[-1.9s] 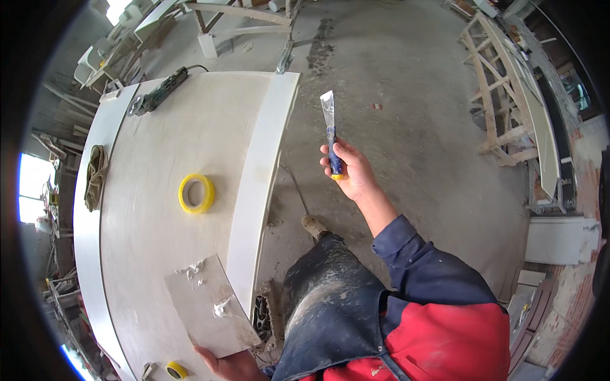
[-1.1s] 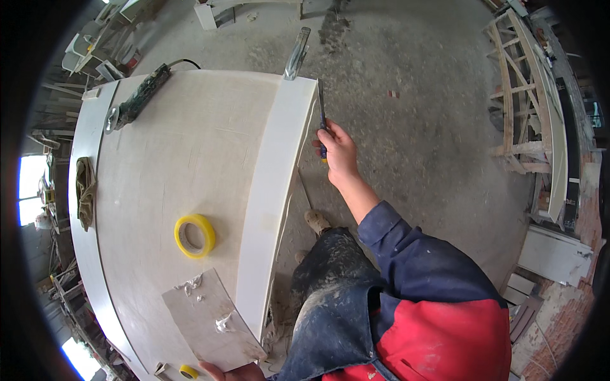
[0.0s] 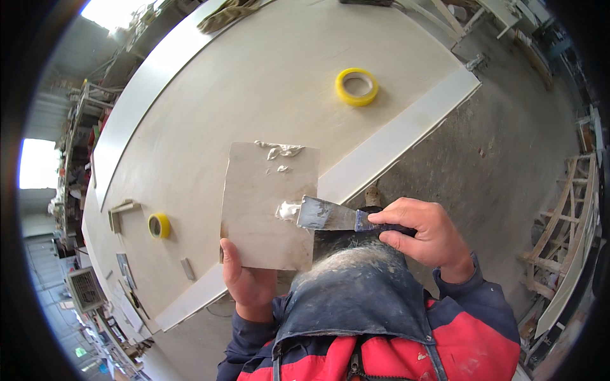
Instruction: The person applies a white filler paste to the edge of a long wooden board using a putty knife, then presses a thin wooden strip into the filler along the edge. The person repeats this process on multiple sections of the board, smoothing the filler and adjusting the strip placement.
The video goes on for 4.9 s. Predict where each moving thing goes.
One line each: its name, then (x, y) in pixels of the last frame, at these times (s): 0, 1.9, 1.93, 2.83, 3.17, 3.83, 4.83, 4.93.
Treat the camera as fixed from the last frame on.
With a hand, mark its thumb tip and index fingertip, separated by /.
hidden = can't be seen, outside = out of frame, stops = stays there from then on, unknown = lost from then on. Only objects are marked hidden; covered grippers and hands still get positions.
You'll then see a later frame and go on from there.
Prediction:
putty knife with blue and yellow handle: (355, 219) (291, 242) (281, 248) (395, 168) (391, 162) (348, 212) (319, 231) (248, 257)
beige mixing tile with white filler: (270, 206) (208, 225) (205, 226) (184, 229) (184, 228) (168, 247) (163, 262) (160, 265)
left hand: (218, 242)/(242, 211) (167, 256)/(182, 229) (166, 258)/(181, 230) (149, 261)/(162, 236) (149, 260)/(162, 236) (138, 271)/(149, 251) (137, 285)/(146, 266) (135, 285)/(144, 267)
right hand: (385, 237)/(374, 217) (320, 259)/(312, 239) (311, 265)/(302, 245) (391, 176)/(394, 167) (386, 169)/(390, 161) (344, 220)/(348, 208) (306, 243)/(315, 231) (259, 282)/(260, 266)

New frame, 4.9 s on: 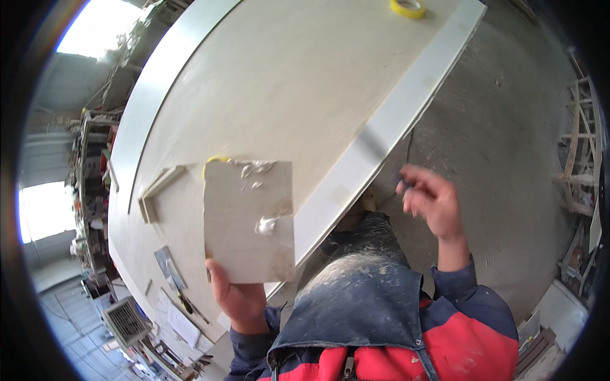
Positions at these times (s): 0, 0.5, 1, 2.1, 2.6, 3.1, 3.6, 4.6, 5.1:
putty knife with blue and yellow handle: (389, 164) (309, 288) (404, 175) (361, 229) (345, 220) (289, 305) (257, 343) (305, 281) (280, 304)
beige mixing tile with white filler: (249, 222) (226, 261) (211, 275) (206, 292) (205, 299) (212, 306) (202, 310) (198, 319) (191, 321)
left hand: (204, 264)/(220, 233) (200, 292)/(210, 268) (183, 307)/(191, 284) (180, 319)/(188, 299) (181, 325)/(189, 307) (187, 328)/(195, 309) (186, 329)/(192, 313) (179, 343)/(184, 327) (174, 340)/(179, 326)
right hand: (409, 191)/(406, 171) (335, 295)/(325, 284) (400, 184)/(401, 174) (359, 239)/(361, 226) (337, 230)/(344, 216) (303, 320)/(301, 301) (273, 352)/(263, 343) (298, 286)/(299, 280) (275, 311)/(278, 300)

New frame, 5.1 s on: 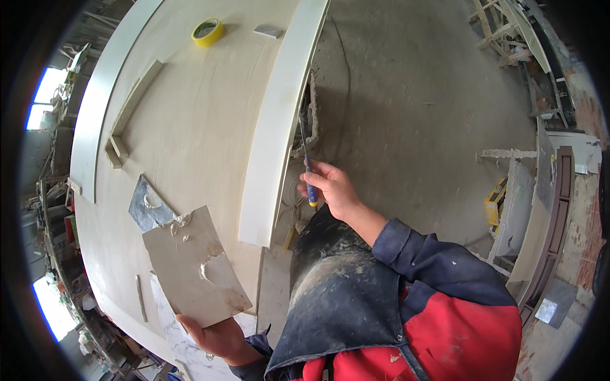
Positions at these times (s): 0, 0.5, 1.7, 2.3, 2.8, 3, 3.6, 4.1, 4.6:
putty knife with blue and yellow handle: (307, 163) (297, 183) (307, 254) (288, 263) (305, 223) (300, 190) (299, 161) (335, 197) (268, 292)
beige mixing tile with white filler: (194, 267) (202, 277) (194, 302) (202, 313) (205, 306) (204, 309) (202, 303) (205, 294) (192, 284)
left hand: (178, 320)/(179, 289) (183, 328)/(184, 296) (186, 337)/(182, 309) (192, 349)/(188, 323) (191, 342)/(190, 315) (190, 346)/(187, 319) (187, 345)/(184, 317) (189, 322)/(190, 295) (187, 310)/(186, 281)
right hand: (307, 174)/(302, 164) (293, 193)/(291, 183) (305, 267)/(303, 259) (285, 277)/(286, 274) (304, 236)/(300, 225) (297, 203)/(293, 198) (296, 171)/(293, 168) (330, 209)/(324, 194) (297, 285)/(275, 281)

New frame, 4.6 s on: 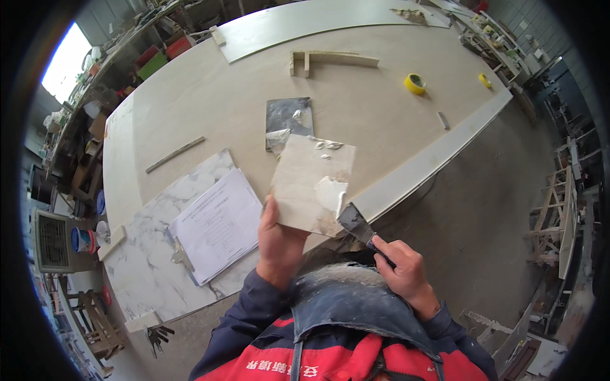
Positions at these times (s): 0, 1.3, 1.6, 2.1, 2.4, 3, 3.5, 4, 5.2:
putty knife with blue and yellow handle: (370, 239) (449, 193) (410, 143) (373, 109) stops
beige mixing tile with white filler: (313, 185) (368, 91) (374, 93) stops
long white edge strip: (434, 157) (434, 157) (434, 157) (433, 147) (435, 143) (443, 142) (430, 149) (427, 154) (412, 165)
left hand: (266, 197)/(290, 181) (348, 94)/(351, 104) (385, 169)/(372, 161) (415, 205)/(408, 179) (426, 191)/(420, 166) (449, 173)/(441, 160) (424, 181)/(424, 185) (415, 180)/(415, 185) (415, 181)/(418, 183)
right hand: (379, 255)/(377, 238) (447, 202)/(442, 199) (417, 149)/(408, 147) (443, 169)/(434, 167) (471, 158)/(466, 156) (488, 136)/(485, 137) (474, 133)/(472, 140) (471, 131)/(472, 138) (472, 130)/(470, 134)

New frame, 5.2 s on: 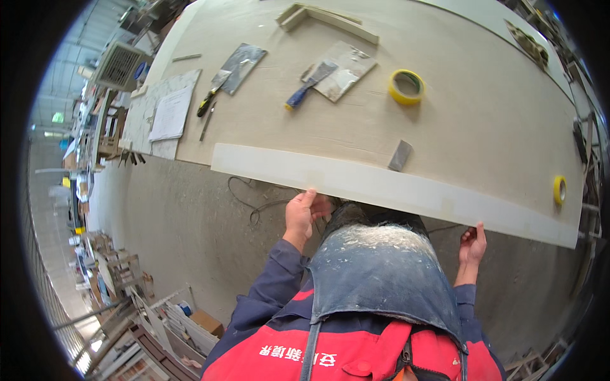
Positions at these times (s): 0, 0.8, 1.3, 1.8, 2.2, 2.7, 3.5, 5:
long white edge strip: (391, 189) (353, 178) (345, 179) (348, 180) (358, 180) (312, 164) (313, 160) (467, 207)
left hand: (313, 190)/(319, 196) (296, 185)/(295, 151) (262, 175)/(264, 148) (264, 175)/(265, 148) (258, 189)/(240, 169) (236, 174)/(242, 177) (233, 168)/(239, 172) (419, 316)/(410, 307)
right hand: (481, 222)/(476, 223) (377, 202)/(375, 164) (388, 202)/(380, 166) (393, 203)/(383, 167) (358, 204)/(356, 165) (249, 176)/(244, 143) (249, 174)/(244, 147) (440, 287)/(446, 277)

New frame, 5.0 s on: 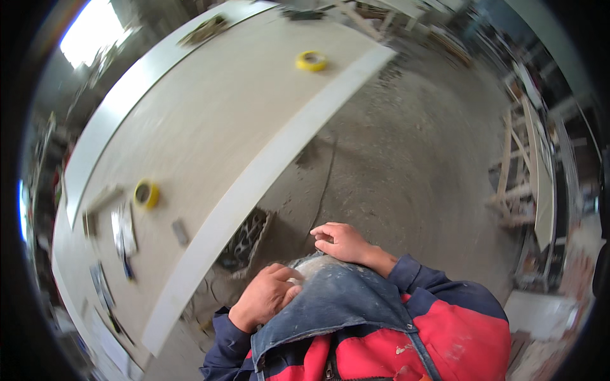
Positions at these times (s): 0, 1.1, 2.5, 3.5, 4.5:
long white edge strip: (246, 190) (324, 111) (338, 114) (308, 120) (308, 138)
metal spring clamp: hidden (388, 41) (361, 41) (349, 36) (349, 36)
left hand: (302, 291)/(299, 291) (373, 88)/(357, 65) (372, 80)/(359, 66) (362, 69)/(350, 76) (304, 119)/(296, 119)
right hand: (317, 244)/(314, 232) (423, 110)/(420, 109) (369, 45)/(362, 40) (378, 52)/(371, 53) (356, 69)/(351, 70)

